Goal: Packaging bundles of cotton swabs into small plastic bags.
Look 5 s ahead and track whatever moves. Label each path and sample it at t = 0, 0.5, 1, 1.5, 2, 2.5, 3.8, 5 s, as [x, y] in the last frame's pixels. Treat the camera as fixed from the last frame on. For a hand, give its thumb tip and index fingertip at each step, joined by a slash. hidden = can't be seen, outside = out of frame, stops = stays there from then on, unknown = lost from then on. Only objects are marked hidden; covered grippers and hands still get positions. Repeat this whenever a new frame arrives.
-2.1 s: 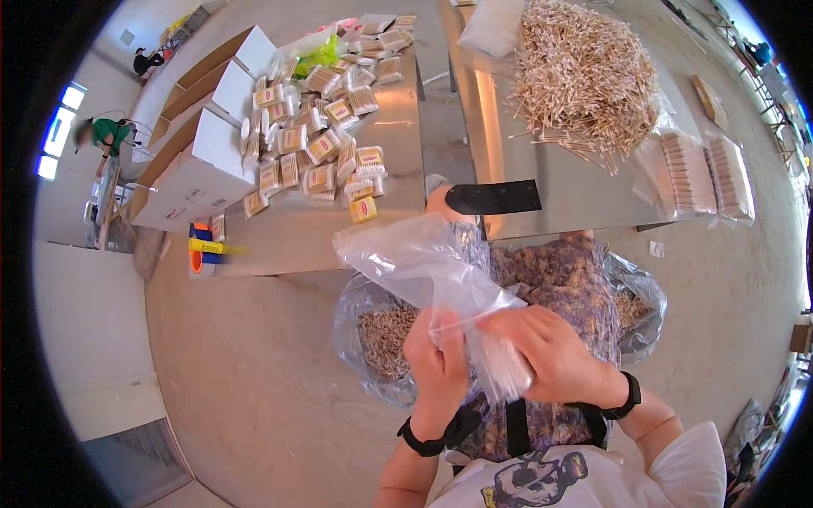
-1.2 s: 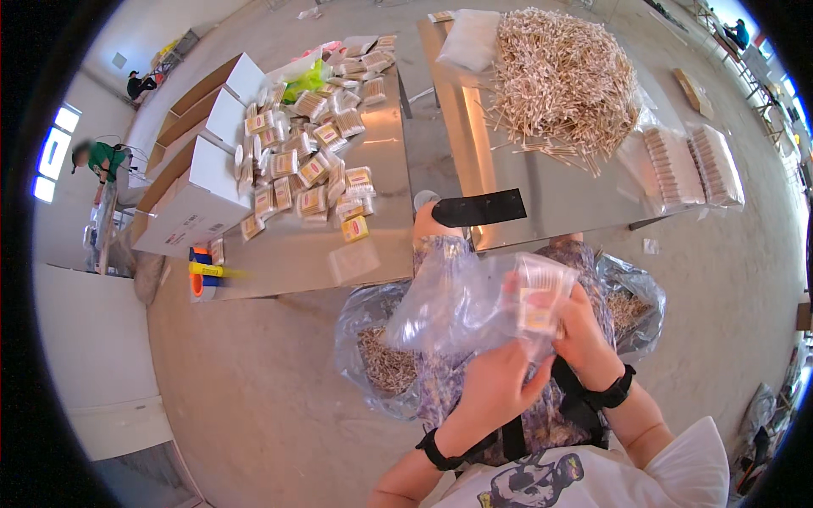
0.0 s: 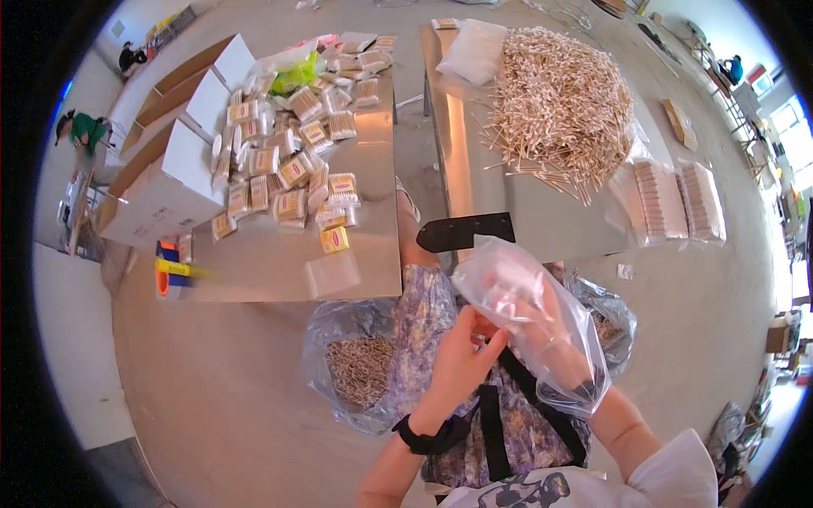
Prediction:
large clear plastic zip bag: [533, 317] [563, 294] [573, 277] [554, 272] [559, 266] [558, 266] [557, 254] [573, 244]
packets of cotton swabs with yellow labels: [508, 295] [536, 275] [535, 261] [521, 259] [529, 257] [533, 253] [529, 236] [546, 243]
left hand: [502, 330]/[491, 316] [523, 311]/[517, 312] [561, 295]/[559, 291] [520, 285]/[536, 280] [519, 279]/[543, 287] [524, 282]/[547, 291] [488, 275]/[494, 279] [609, 293]/[601, 291]
right hand: [504, 302]/[503, 260] [540, 273]/[539, 250] [535, 244]/[537, 222] [517, 261]/[517, 217] [528, 265]/[527, 219] [522, 257]/[527, 211] [527, 229]/[534, 217] [553, 220]/[542, 221]

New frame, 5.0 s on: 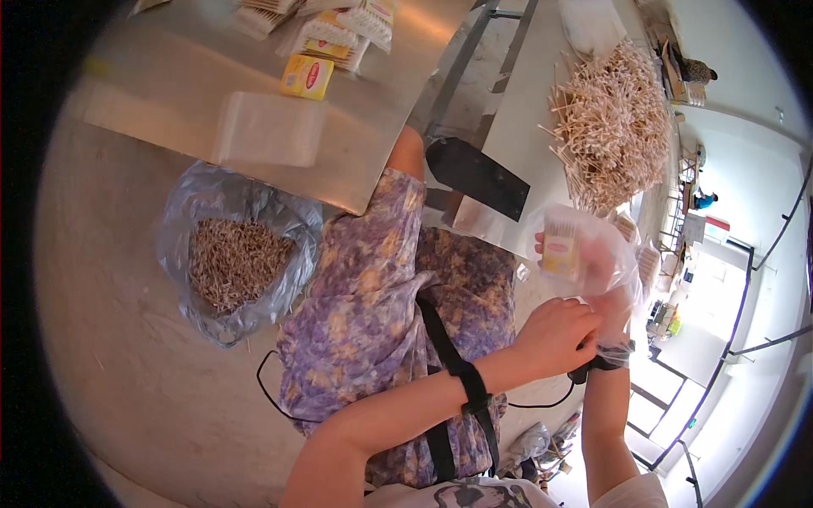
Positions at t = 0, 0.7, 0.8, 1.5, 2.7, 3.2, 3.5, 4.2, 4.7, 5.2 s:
large clear plastic zip bag: [587, 273] [585, 290] [586, 290] [588, 287] [568, 266] [562, 271] [557, 283] [555, 280] [553, 271] [554, 264]
packets of cotton swabs with yellow labels: [559, 250] [561, 273] [561, 273] [561, 269] [559, 242] [553, 239] [542, 233] [533, 232] [531, 225] [534, 218]
left hand: [591, 337]/[586, 331] [539, 277]/[539, 268] [540, 277]/[539, 269] [537, 293]/[540, 276] [537, 304]/[540, 274] [544, 309]/[544, 305] [547, 335]/[546, 331] [502, 260]/[512, 238] [492, 249]/[486, 242] [492, 247]/[486, 239]
right hand: [588, 240]/[563, 224] [567, 283]/[557, 251] [568, 282]/[558, 251] [583, 276]/[584, 253] [539, 265]/[570, 221] [541, 255]/[561, 226] [529, 237]/[558, 212] [521, 240]/[548, 210] [517, 243]/[543, 210] [529, 238]/[552, 207]

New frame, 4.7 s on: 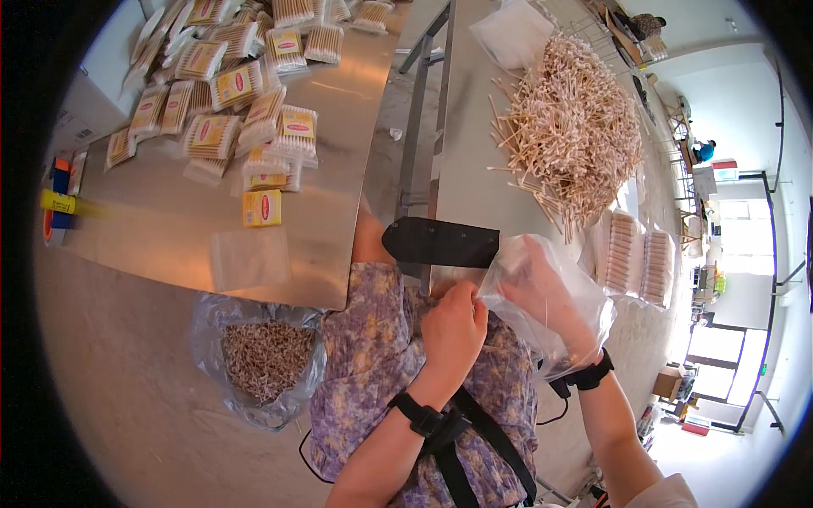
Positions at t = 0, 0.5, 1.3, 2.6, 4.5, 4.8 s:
large clear plastic zip bag: [546, 302] [544, 297] [540, 292] [597, 295] [587, 292] [574, 299]
packets of cotton swabs with yellow labels: [516, 263] [513, 258] [499, 268] hidden [572, 283] [542, 284]
packets of cotton swabs with yellow labels: [297, 130] [297, 130] [297, 130] [563, 299] [608, 329] [614, 329]
left hand: [478, 300]/[471, 296] [479, 298]/[471, 293] [265, 181]/[246, 170] [482, 343]/[490, 255] [549, 361]/[542, 286] [552, 334]/[541, 304]
right hand: [506, 285]/[523, 244] [512, 279]/[526, 243] [518, 296]/[509, 272] [600, 340]/[600, 309] [604, 349]/[604, 311] [611, 355]/[617, 310]

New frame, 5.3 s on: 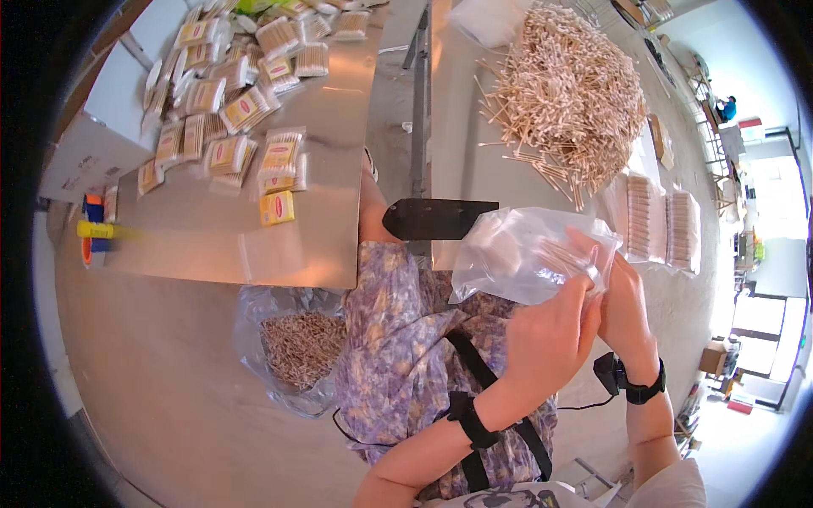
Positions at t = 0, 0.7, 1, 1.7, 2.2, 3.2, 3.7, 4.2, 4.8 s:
large clear plastic zip bag: [531, 257] [506, 270] [553, 210] [538, 222] [541, 222] [532, 229] [528, 238] [577, 238] [512, 215]
packets of cotton swabs with yellow labels: [495, 251] [463, 263] [507, 193] [486, 204] [489, 203] [471, 214] [467, 214] hidden hidden
packets of cotton swabs with yellow labels: [563, 260] [529, 263] [562, 206] [501, 221] [508, 218] [493, 213] [488, 215] hidden hidden
left hand: [597, 301]/[586, 285] [585, 309]/[575, 284] [606, 272]/[591, 247] [582, 288]/[570, 268] [509, 248]/[515, 249] [521, 262]/[528, 262] [510, 263]/[514, 268] [601, 360]/[609, 353] [462, 273]/[466, 233]
right hand: [574, 283]/[579, 249] [531, 284]/[512, 251] [581, 207]/[567, 189] [511, 251]/[506, 206] [526, 238]/[515, 213] [505, 224]/[505, 206] [518, 242]/[512, 216] [605, 277]/[598, 248] [538, 274]/[552, 237]

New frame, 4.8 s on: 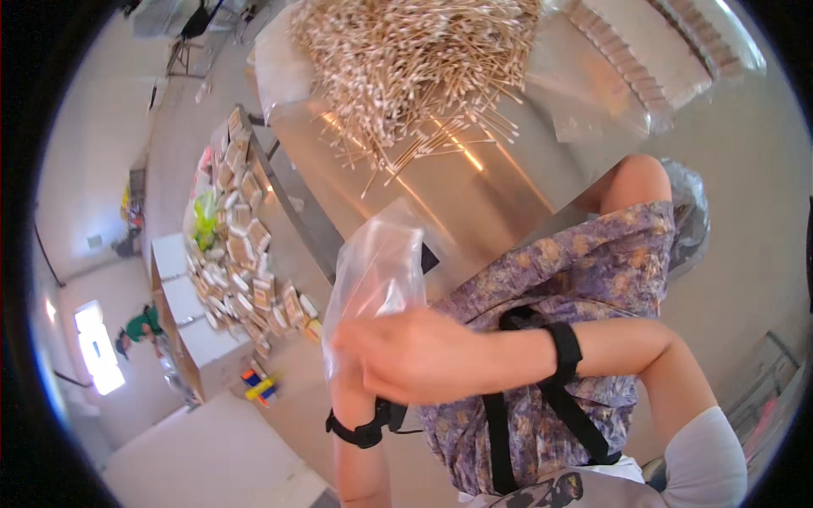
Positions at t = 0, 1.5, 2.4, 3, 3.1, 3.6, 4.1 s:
large clear plastic zip bag: [377, 282] [370, 272] [347, 253] [370, 259] [375, 257] [372, 254] [366, 249]
packets of cotton swabs with yellow labels: hidden [399, 204] [376, 201] [381, 193] stops
packets of cotton swabs with yellow labels: hidden [386, 223] [363, 218] [369, 210] stops
left hand: [390, 338]/[375, 306] [399, 261]/[375, 229] [389, 237]/[357, 212] [395, 241]/[378, 223] [389, 235]/[369, 223] [375, 237]/[365, 231] [376, 229]/[370, 226]
right hand: [367, 363]/[350, 335] [428, 208]/[414, 183] [424, 213]/[414, 185] [415, 234]/[382, 215] [415, 237]/[379, 217] [410, 240]/[383, 221] [416, 236]/[381, 204]

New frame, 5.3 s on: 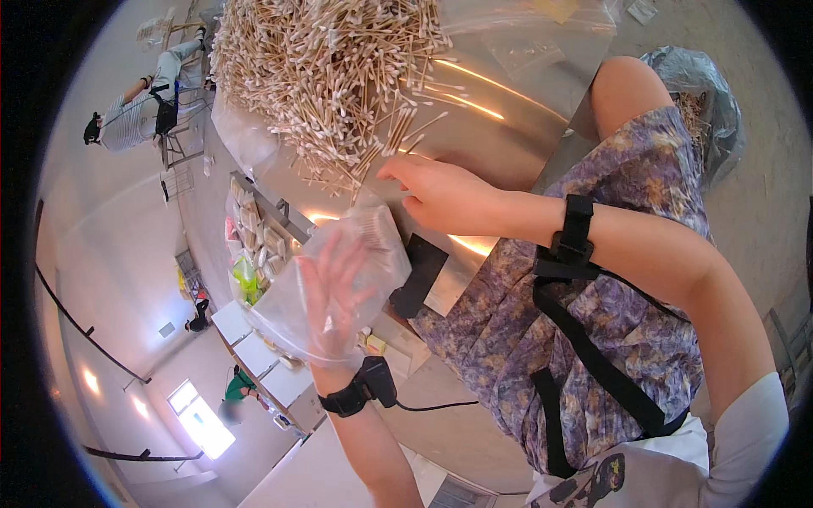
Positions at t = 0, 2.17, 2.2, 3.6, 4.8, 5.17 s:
large clear plastic zip bag: [337, 282] [372, 275] stops
packets of cotton swabs with yellow labels: [372, 225] [459, 165] stops
packets of cotton swabs with yellow labels: [365, 241] hidden hidden hidden [367, 262] [367, 262]
packets of cotton swabs with yellow labels: hidden [352, 310] [352, 310] [454, 344] [482, 419] [523, 400]
packets of cotton swabs with yellow labels: hidden [343, 339] [343, 339] [343, 339] [469, 368] [500, 353]
left hand: [298, 258]/[338, 235] [363, 307]/[349, 318] [366, 305]/[348, 316] [449, 364]/[448, 347] [465, 391]/[466, 368] [477, 364]/[492, 347]
right hand: [409, 196]/[381, 175] [524, 254]/[515, 237] [518, 264]/[508, 247] [462, 360]/[452, 327] [493, 432]/[465, 427] [535, 417]/[505, 410]

